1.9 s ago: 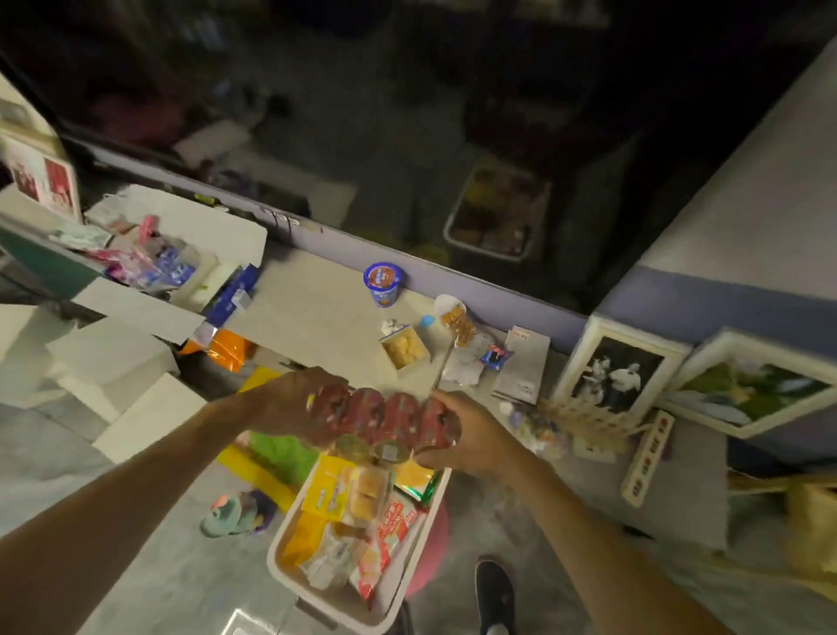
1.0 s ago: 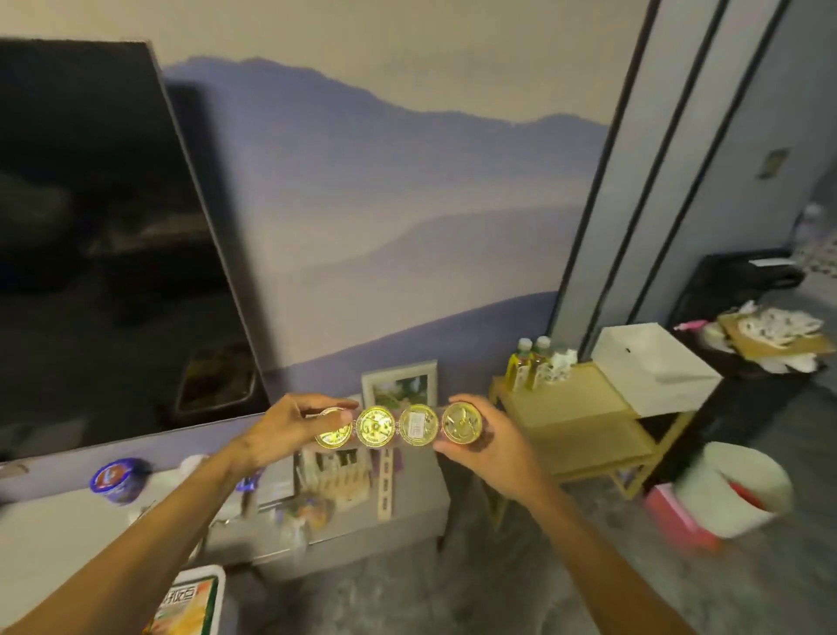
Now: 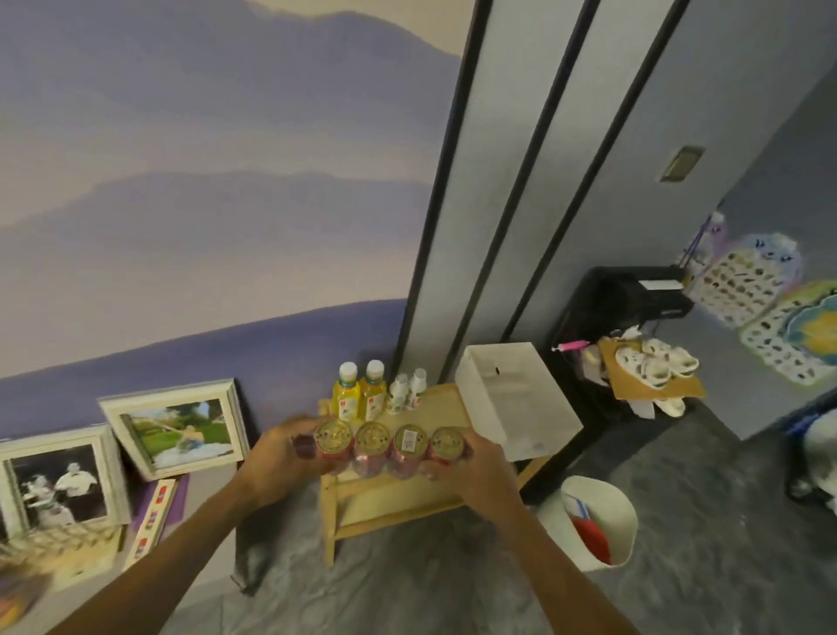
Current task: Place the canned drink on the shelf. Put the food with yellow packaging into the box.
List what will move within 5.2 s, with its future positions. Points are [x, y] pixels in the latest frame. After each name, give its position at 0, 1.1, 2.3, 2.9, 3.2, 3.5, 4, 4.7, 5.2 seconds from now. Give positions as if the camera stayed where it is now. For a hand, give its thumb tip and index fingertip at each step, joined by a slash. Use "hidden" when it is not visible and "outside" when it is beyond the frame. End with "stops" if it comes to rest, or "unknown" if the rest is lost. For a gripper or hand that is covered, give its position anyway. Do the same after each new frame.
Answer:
four-pack of red cans with gold lids: [390, 448] [379, 430] stops
left hand: [343, 464]/[344, 430] [352, 450]/[341, 426] [300, 297]/[260, 242] unknown
right hand: [410, 462]/[442, 435] [401, 432]/[410, 419] [426, 279]/[443, 227] outside unknown

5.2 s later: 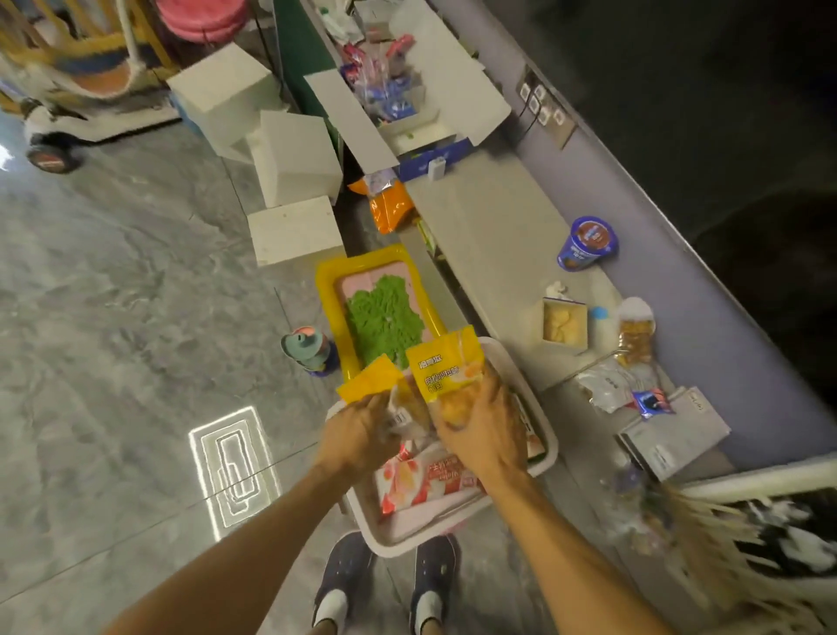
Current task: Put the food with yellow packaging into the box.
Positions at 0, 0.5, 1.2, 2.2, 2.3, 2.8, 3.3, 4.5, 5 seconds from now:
yellow-topped clear bread packet: [385, 397] [532, 186] hidden hidden hidden hidden outside outside outside
yellow-topped clear bread packet: [449, 377] outside hidden hidden hidden hidden hidden outside outside
left hand: [401, 434]/[394, 396] [521, 319]/[540, 227] unknown
right hand: [429, 407]/[490, 366] [762, 303]/outside unknown

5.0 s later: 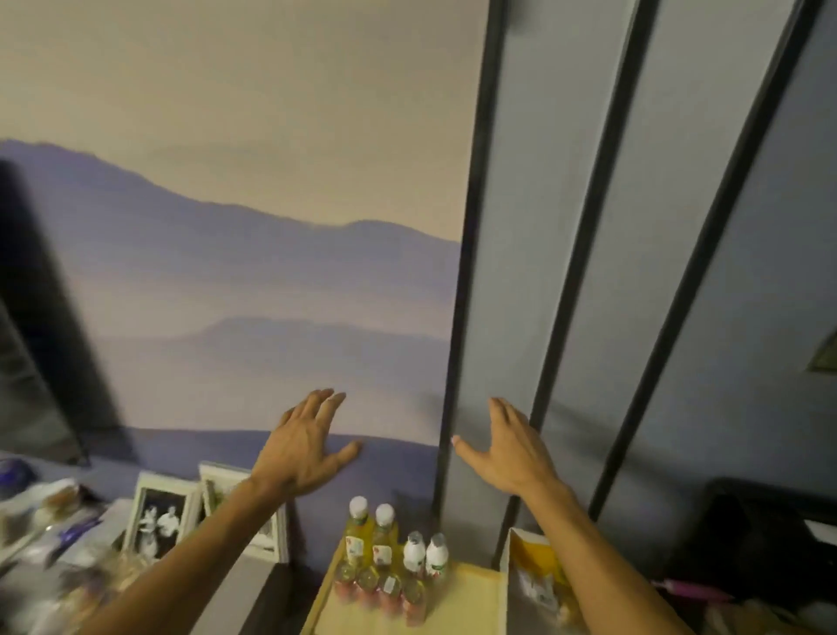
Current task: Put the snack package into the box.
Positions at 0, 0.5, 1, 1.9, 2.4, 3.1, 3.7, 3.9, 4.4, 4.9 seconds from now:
left hand: [362, 438]/[342, 391] outside outside outside outside outside outside outside outside/[13, 506] [350, 633]/[371, 555]
right hand: [453, 434]/[495, 392] [105, 536]/[160, 447] outside outside outside outside outside outside outside outside

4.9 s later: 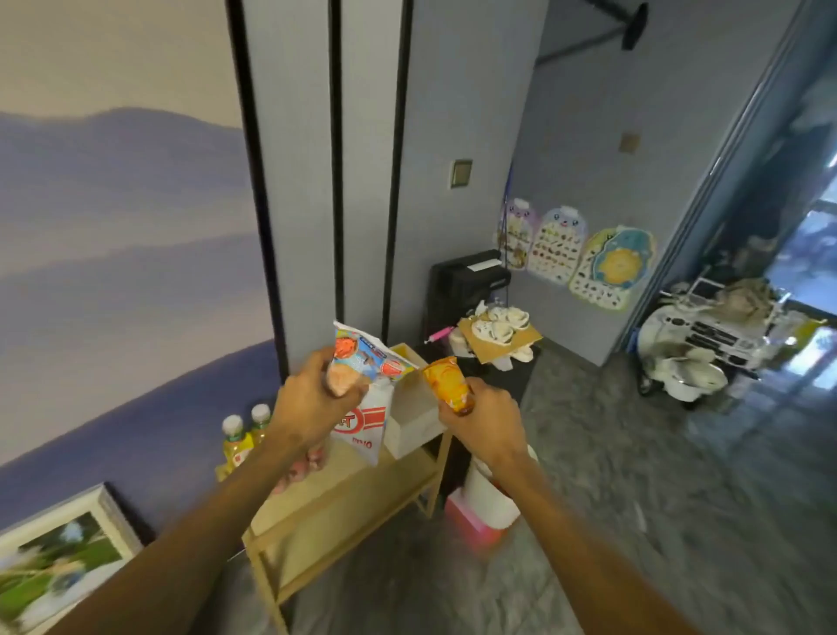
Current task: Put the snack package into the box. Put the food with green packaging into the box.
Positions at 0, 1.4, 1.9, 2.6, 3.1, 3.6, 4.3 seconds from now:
white, red and blue snack bag: [365, 390] [406, 392] [406, 404] stops
small orange snack packet: [449, 384] [423, 390] stops
left hand: [366, 385]/[343, 354] [399, 369]/[376, 384] [403, 360]/[376, 356] [337, 277]/[299, 262] [232, 366]/[152, 354] unknown
right hand: [442, 399]/[457, 404] [422, 394]/[432, 387] [421, 360]/[424, 354] [388, 273]/[394, 245] [301, 324]/[284, 279] outside unknown

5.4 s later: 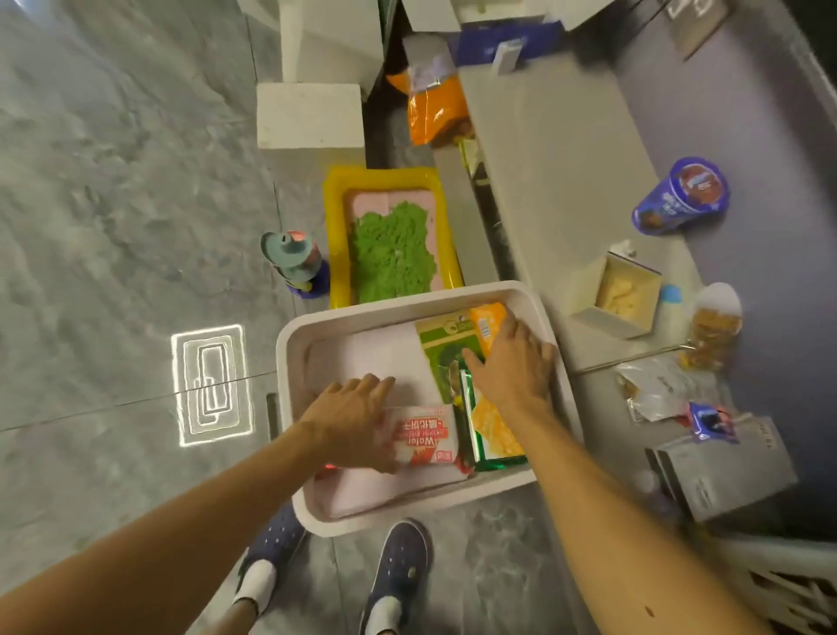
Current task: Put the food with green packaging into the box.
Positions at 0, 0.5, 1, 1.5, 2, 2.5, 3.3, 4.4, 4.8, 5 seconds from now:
small orange snack packet: [490, 326] [527, 290] hidden hidden hidden hidden hidden hidden hidden hidden
red and white wafer pack: [399, 437] [403, 385] hidden hidden hidden hidden hidden hidden hidden hidden
left hand: [407, 462]/[394, 373] [391, 422]/[375, 367] unknown
right hand: [466, 346]/[514, 313] [519, 309]/[547, 284] unknown

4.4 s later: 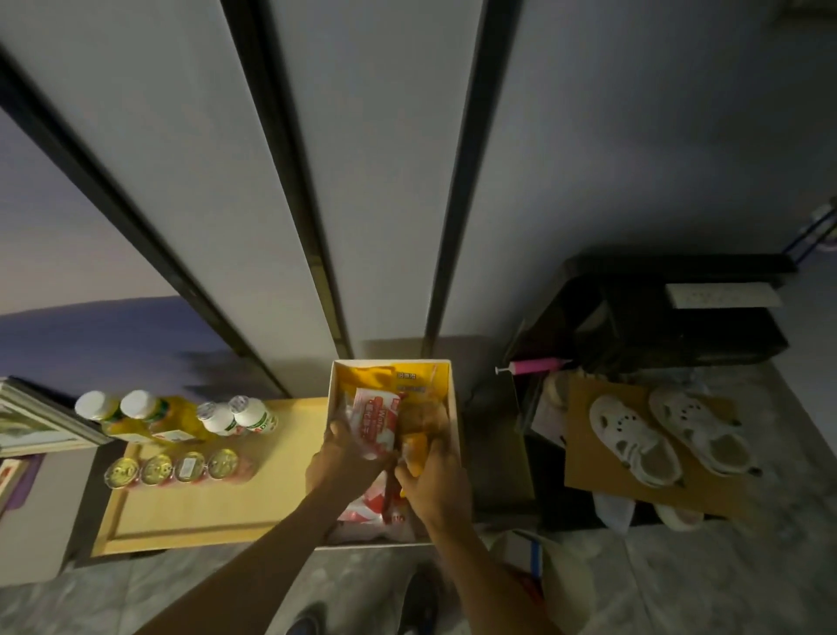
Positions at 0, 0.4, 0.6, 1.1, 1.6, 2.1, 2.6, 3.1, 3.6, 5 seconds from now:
small orange snack packet: [416, 452] [416, 480] [416, 480] [416, 480] hidden hidden hidden hidden hidden hidden
red and white wafer pack: [371, 432] [339, 494] [339, 494] [339, 494] [339, 494] hidden hidden hidden hidden hidden
left hand: [403, 439]/[348, 404] [327, 404]/[303, 333] [245, 383]/[203, 274] outside unknown
right hand: [392, 458]/[420, 447] [389, 406]/[452, 345] [358, 399]/[453, 308] outside/[153, 278] unknown

